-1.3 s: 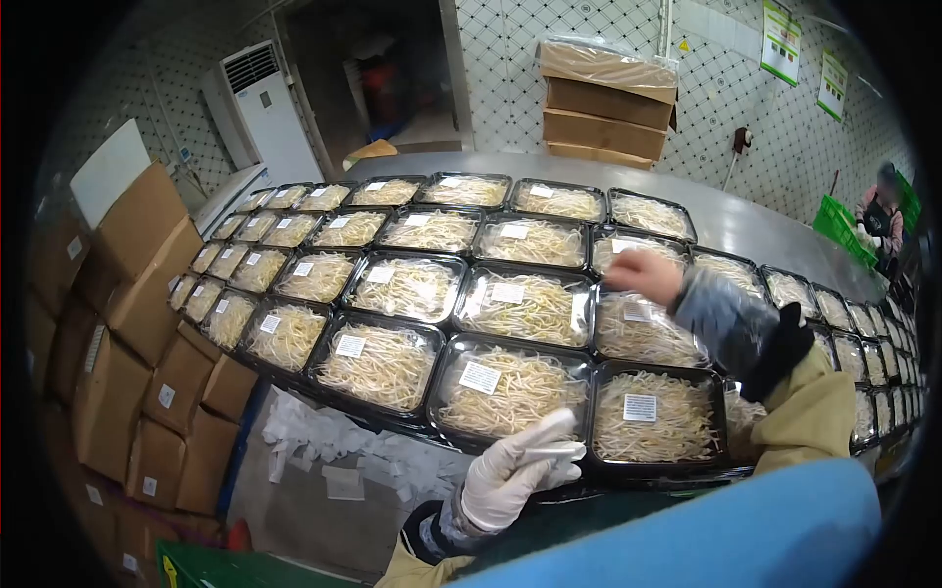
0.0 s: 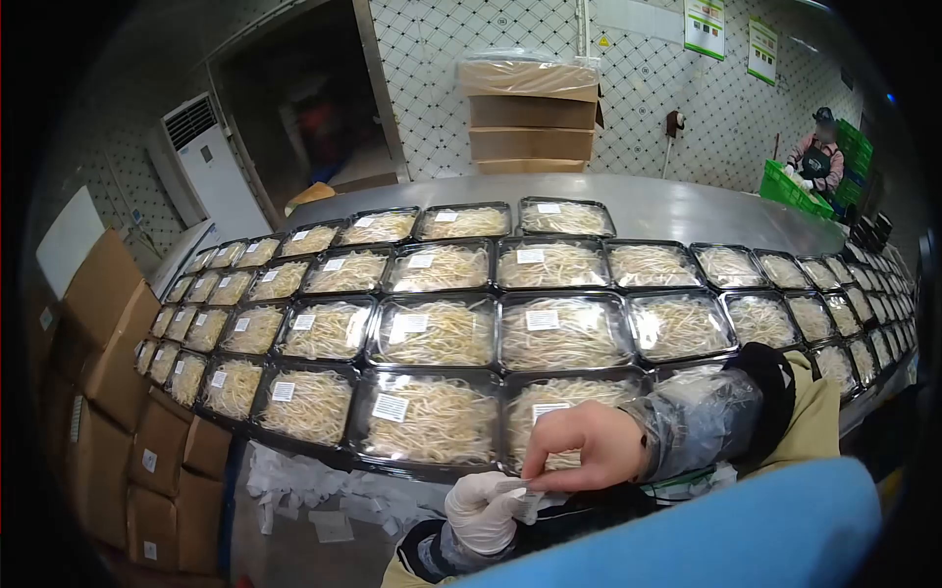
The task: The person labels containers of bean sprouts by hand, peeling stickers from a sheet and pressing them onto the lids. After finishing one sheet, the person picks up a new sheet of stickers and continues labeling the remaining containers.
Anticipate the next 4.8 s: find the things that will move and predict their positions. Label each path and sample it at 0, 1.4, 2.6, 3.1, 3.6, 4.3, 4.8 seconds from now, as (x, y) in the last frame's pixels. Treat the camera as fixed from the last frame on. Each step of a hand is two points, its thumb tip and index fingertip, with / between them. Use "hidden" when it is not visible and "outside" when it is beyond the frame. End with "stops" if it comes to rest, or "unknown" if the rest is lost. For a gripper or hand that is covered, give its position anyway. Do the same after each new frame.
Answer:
white label backing strip: (527, 495) (636, 497) (652, 520) (687, 527) (682, 517) (762, 467) (784, 456)
white printed label: (521, 484) (637, 254) stops
white printed label: hidden hidden hidden hidden hidden (789, 439) (780, 383)
left hand: (521, 499)/(522, 489) (640, 509)/(644, 492) (651, 530)/(658, 524) (688, 536)/(692, 526) (683, 530)/(686, 511) (764, 480)/(764, 462) (786, 455)/(787, 433)
right hand: (546, 495)/(528, 470) (661, 319)/(663, 306) outside (733, 539)/(736, 511) (715, 386)/(720, 382) (802, 435)/(804, 427) (807, 395)/(805, 378)

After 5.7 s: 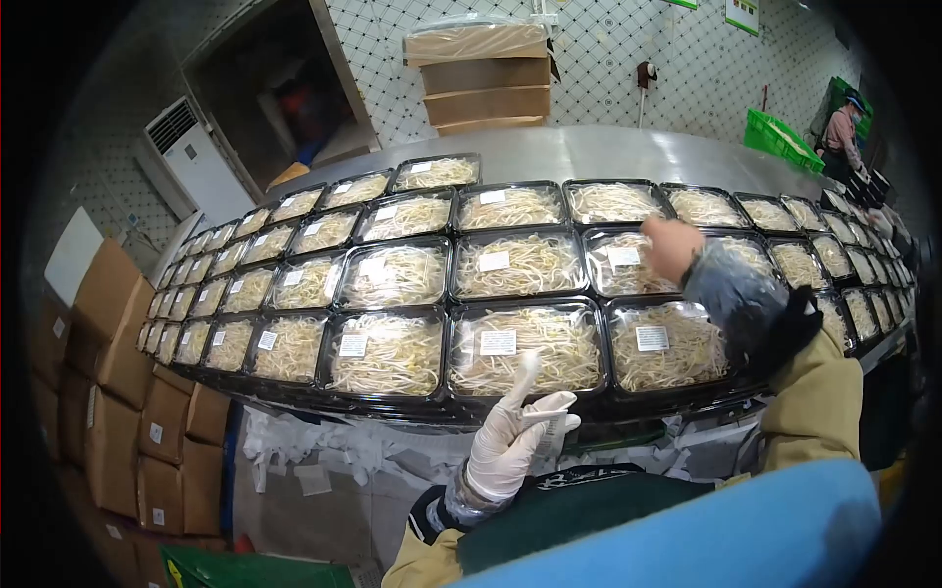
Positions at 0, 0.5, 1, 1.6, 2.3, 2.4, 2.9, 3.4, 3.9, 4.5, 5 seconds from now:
white label backing strip: (548, 420) (512, 411) (502, 397) (568, 419) outside outside (683, 457) (685, 418) (689, 403) (703, 405) (721, 422)
white printed label: hidden hidden (582, 178) (599, 195) stops
white printed label: hidden hidden hidden hidden hidden hidden hidden (713, 171) (691, 198) stops
left hand: (550, 422)/(552, 389) (510, 399)/(481, 353) (504, 412)/(509, 385) (564, 419)/(576, 404) outside outside (682, 447)/(651, 404) (684, 425)/(690, 398) (681, 398)/(681, 374) (706, 422)/(708, 405) (718, 420)/(722, 398)
right hand: (638, 251)/(653, 237) (533, 367)/(527, 336) (590, 181)/(600, 172) (598, 373)/(575, 327) (711, 249)/(703, 234) (722, 245)/(714, 229) (699, 437)/(679, 381) (715, 177)/(720, 173) (711, 203)/(716, 194) (727, 246)/(730, 241) (745, 415)/(738, 378)

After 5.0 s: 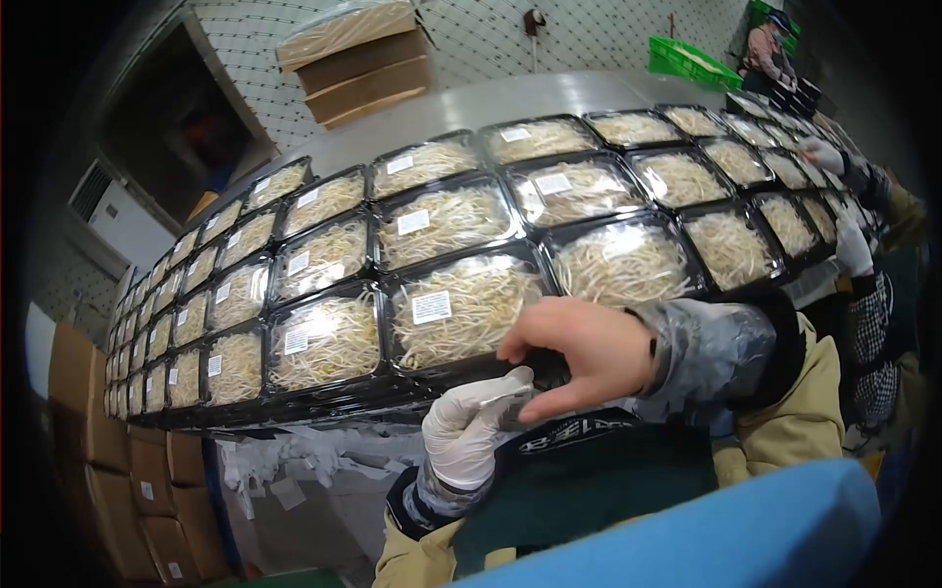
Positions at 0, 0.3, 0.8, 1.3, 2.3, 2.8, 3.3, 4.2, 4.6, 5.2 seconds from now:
white label backing strip: (511, 404) (533, 392) (524, 412) (523, 403) (593, 383) (606, 387) (598, 366) (562, 356) (614, 369) (740, 321)
white printed label: hidden (529, 391) (531, 397) (606, 263) stops
white printed label: hidden hidden hidden hidden hidden (586, 383) (669, 165) (556, 182) stops
left hand: (505, 402)/(508, 374) (535, 402)/(522, 351) (524, 408)/(529, 404) (531, 411)/(540, 393) (591, 391)/(593, 373) (590, 385)/(587, 370) (589, 379)/(597, 347) (562, 362)/(563, 352) (605, 376)/(606, 351) (742, 327)/(746, 317)
right hand: (529, 398)/(508, 351) (547, 400)/(546, 377) (555, 397)/(554, 387) (629, 247)/(640, 223) (717, 238)/(722, 224) (633, 380)/(629, 367) (679, 165)/(680, 154) (624, 123)/(623, 114) (662, 324)/(651, 282) (759, 153)/(762, 151)

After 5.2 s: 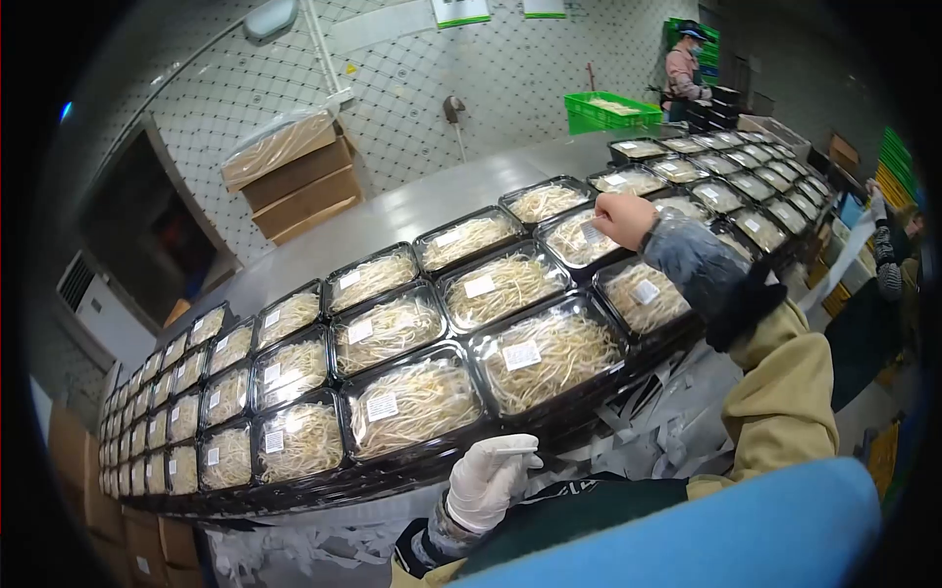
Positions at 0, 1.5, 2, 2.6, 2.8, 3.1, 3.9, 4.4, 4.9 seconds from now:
white label backing strip: (514, 454) (384, 514) (356, 527) (332, 508) hidden hidden hidden hidden hidden
sheet of green stickers: hidden hidden hidden hidden hidden hidden hidden (563, 391) (585, 508)
left hand: (520, 460)/(523, 449) (395, 524)/(375, 501) (342, 518)/(350, 521) (327, 503)/(324, 509) (362, 534)/(344, 531) (501, 511)/(493, 507) (587, 413)/(579, 411) (568, 404)/(556, 402) (539, 520)/(538, 512)
right hand: (595, 222)/(603, 216) (534, 177)/(541, 173) (509, 310)/(500, 301) (578, 494)/(581, 479) (588, 506)/(593, 498) (595, 526)/(597, 523) (574, 542)/(577, 540) (581, 535)/(584, 535) (634, 492)/(645, 459)

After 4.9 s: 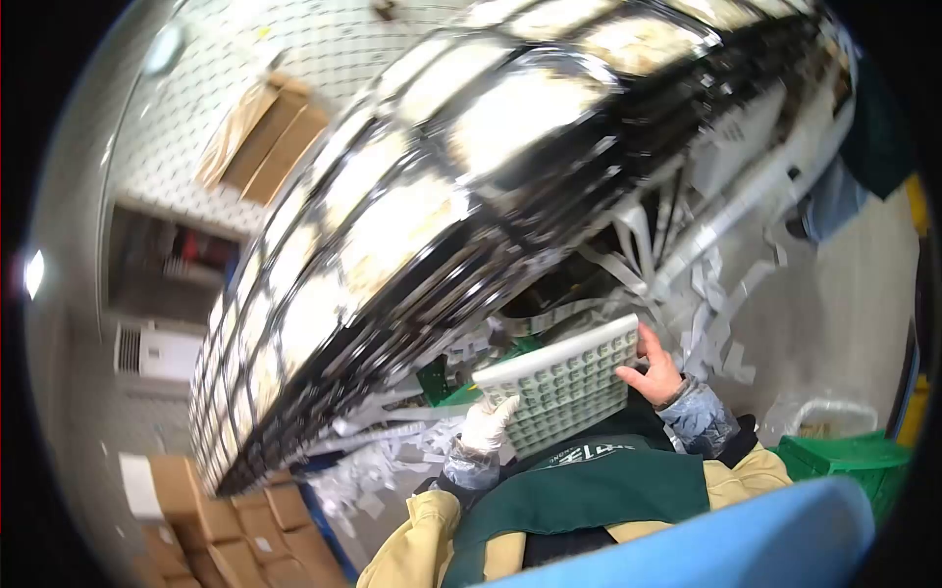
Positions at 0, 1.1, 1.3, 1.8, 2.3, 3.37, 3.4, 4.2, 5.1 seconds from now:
sheet of green stickers: (562, 388) (313, 586) (291, 557) (258, 542) (238, 524) (220, 514) (220, 513) (219, 504) (219, 494)
left hand: (512, 403)/(514, 393) outside (303, 579)/(302, 581) (260, 553)/(258, 552) (240, 533)/(238, 531) (220, 513)/(221, 512) (220, 512)/(220, 511) (216, 502)/(217, 501) (216, 500)/(217, 501)
right hand: (623, 367)/(635, 321) (308, 559)/(299, 565) (278, 535)/(275, 534) (246, 524)/(245, 521) (229, 508)/(232, 509) (217, 509)/(215, 508) (216, 509)/(214, 508) (200, 475)/(189, 467) (194, 439)/(189, 432)

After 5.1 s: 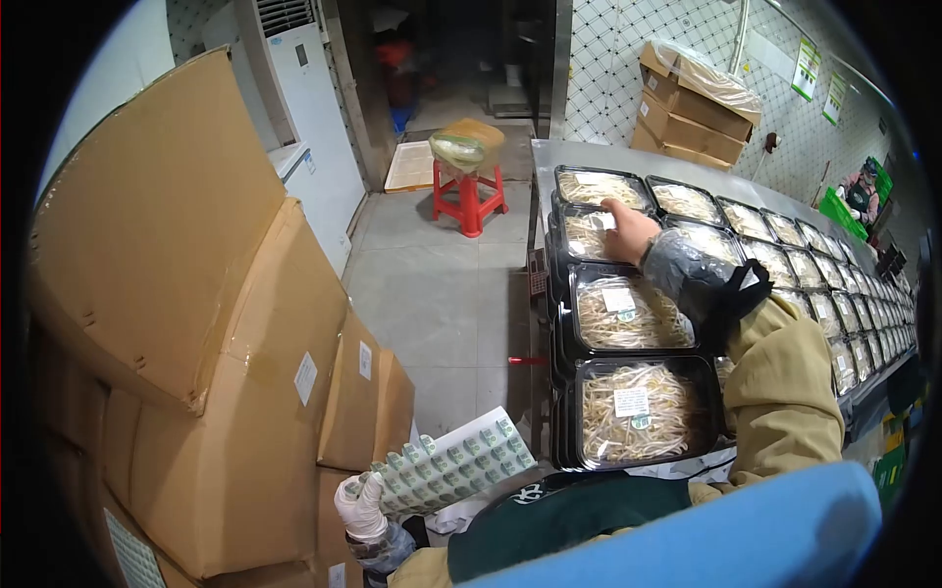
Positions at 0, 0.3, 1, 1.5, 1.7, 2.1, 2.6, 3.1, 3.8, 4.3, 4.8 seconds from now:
sheet of green stickers: (449, 465) (451, 470) (494, 526) (586, 556) (630, 555) (698, 516) (696, 499) (675, 486) (652, 486) (665, 495) (661, 511)
left hand: (377, 477)/(369, 478) (378, 488)/(371, 489) (401, 517)/(401, 510) (551, 534)/(547, 528) (585, 518)/(586, 514) (654, 496)/(650, 495) (644, 489)/(638, 493) (618, 489)/(611, 501) (603, 508)/(598, 513) (615, 531)/(610, 536) (617, 548)/(608, 550)
right hand: (606, 233)/(609, 204) (618, 187)/(629, 184) (578, 291)/(571, 267) (605, 533)/(594, 518) (636, 524)/(631, 516) (759, 394)/(762, 392) (744, 307)/(747, 300) (713, 248)/(716, 227) (679, 190)/(681, 176) (675, 195)/(669, 180) (681, 189)/(691, 175)

